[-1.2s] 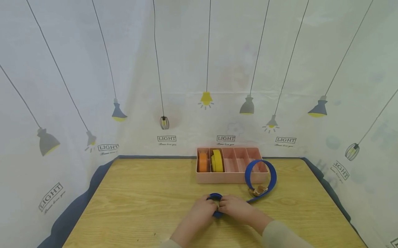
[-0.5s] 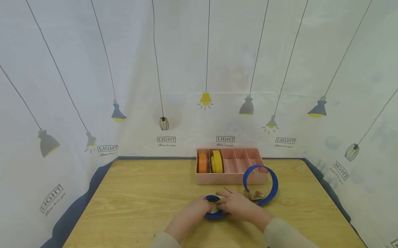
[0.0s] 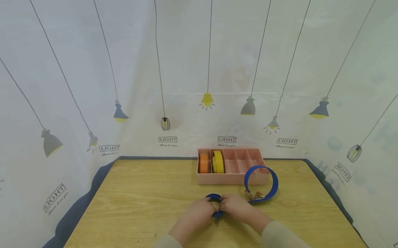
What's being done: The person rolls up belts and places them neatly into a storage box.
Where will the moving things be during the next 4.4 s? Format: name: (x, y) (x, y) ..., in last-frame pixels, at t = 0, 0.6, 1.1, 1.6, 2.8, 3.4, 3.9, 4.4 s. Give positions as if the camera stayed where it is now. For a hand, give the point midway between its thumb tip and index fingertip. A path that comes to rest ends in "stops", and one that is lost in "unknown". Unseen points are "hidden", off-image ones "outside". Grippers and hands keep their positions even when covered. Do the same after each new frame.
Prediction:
blue belt with gold buckle: (215, 205) (217, 209) (213, 209) (213, 208) (216, 211) (215, 213) (217, 216) (218, 216)
right hand: (221, 207) (220, 212) (219, 210) (218, 212) (223, 212) (222, 212) (229, 214) (226, 214)

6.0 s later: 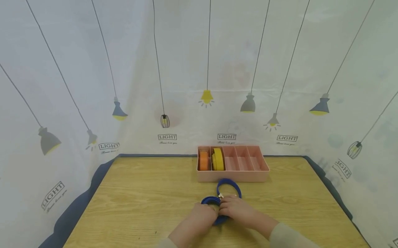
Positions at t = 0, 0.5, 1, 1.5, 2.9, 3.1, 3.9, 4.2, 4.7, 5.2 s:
left hand: (212, 214) (206, 214) (216, 215) (211, 214) (216, 215) (218, 214) (215, 216) (220, 218) (218, 218) (219, 215)

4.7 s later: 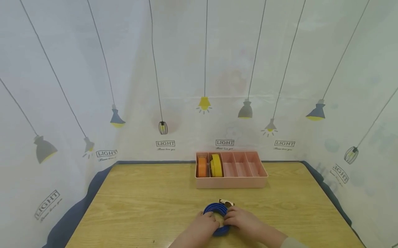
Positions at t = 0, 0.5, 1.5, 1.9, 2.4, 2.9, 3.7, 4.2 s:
blue belt with gold buckle: (218, 216) (218, 215) (223, 196) (233, 183) (236, 164) (232, 163) stops
left hand: (216, 225) (218, 222) (224, 191) (233, 178) (235, 162) (230, 164) (230, 168) (231, 169)
right hand: (225, 219) (226, 213) (225, 197) (236, 185) (240, 167) (235, 162) (232, 166) (233, 167)

